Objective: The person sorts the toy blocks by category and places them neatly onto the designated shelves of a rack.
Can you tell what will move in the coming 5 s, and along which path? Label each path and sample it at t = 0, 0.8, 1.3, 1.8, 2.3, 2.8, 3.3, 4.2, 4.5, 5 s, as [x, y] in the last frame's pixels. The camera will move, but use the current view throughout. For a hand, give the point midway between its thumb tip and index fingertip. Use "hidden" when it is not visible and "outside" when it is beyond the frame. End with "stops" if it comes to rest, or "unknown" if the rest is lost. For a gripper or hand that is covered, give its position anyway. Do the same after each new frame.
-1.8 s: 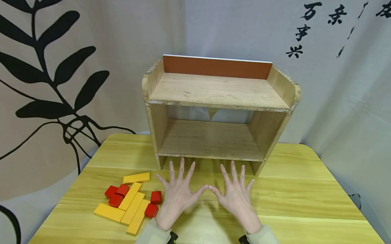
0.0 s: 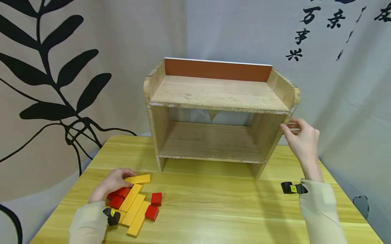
long yellow block: [138, 180] [142, 171] [155, 160] [180, 148] [211, 129] [227, 108] [236, 101] [242, 97] [245, 95] [245, 94]
left hand: [131, 180] [136, 173] [148, 162] [173, 150] [202, 132] [218, 110] [228, 105] [241, 112] [243, 111] [242, 114]

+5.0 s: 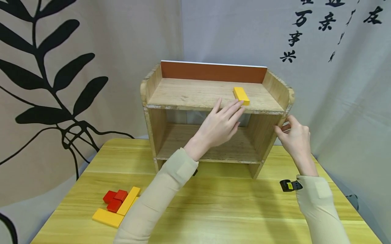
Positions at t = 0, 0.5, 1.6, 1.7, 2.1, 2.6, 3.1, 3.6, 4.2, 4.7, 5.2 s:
long yellow block: [132, 213] [132, 213] [132, 213] [132, 213] [132, 212] [136, 207] [139, 205] [143, 199] [144, 195] [153, 181] [168, 174]
left hand: [238, 115] [210, 141] [141, 199] [140, 200] [139, 201] [144, 196] [149, 198] [145, 199] [140, 196] [149, 183] [163, 176]

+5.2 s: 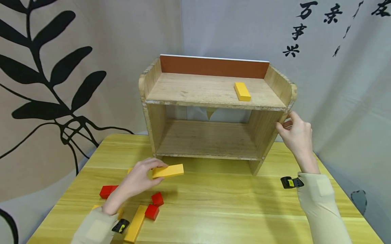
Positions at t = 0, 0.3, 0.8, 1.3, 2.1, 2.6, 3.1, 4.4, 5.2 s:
long yellow block: [167, 171] [174, 161] [182, 145] [193, 124] [206, 108] [213, 99] [215, 98] [220, 92] [225, 90]
left hand: [162, 172] [169, 164] [176, 149] [185, 128] [199, 111] [206, 103] [208, 101] [221, 108] [225, 108]

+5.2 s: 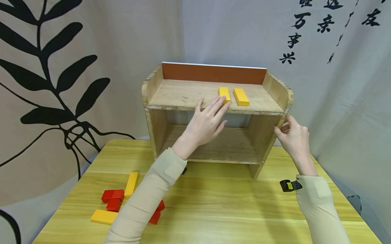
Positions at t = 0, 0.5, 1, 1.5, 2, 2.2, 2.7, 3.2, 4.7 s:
long yellow block: [138, 227] [138, 227] [138, 227] [138, 227] [137, 227] [139, 226] [151, 219] [155, 221] [178, 193]
red cube block: [155, 218] [155, 218] [155, 218] [155, 218] [155, 218] [155, 218] [161, 215] [165, 214] [176, 206]
left hand: [224, 112] [213, 125] [179, 168] [154, 196] [145, 210] [146, 212] [150, 209] [148, 212] [166, 190]

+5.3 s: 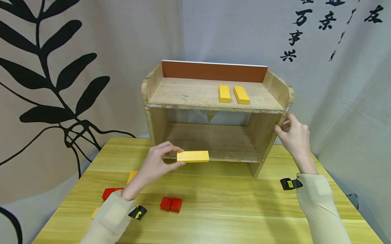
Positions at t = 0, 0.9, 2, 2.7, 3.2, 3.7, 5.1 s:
long yellow block: [193, 157] [201, 105] [201, 101] [203, 97] [206, 94] stops
left hand: [181, 158] [188, 112] [194, 108] [201, 112] [207, 112] [209, 112] [151, 162]

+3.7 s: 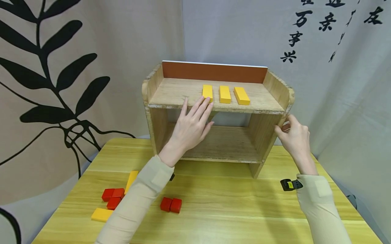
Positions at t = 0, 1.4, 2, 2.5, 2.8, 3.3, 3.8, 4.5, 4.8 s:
long yellow block: [131, 181] [131, 181] [132, 183] [136, 183] [141, 185] [142, 186] [142, 185] [150, 173] [155, 164]
left hand: [209, 112] [151, 162] [131, 175] [134, 180] [138, 181] [139, 187] [140, 186] [146, 173] [150, 165]

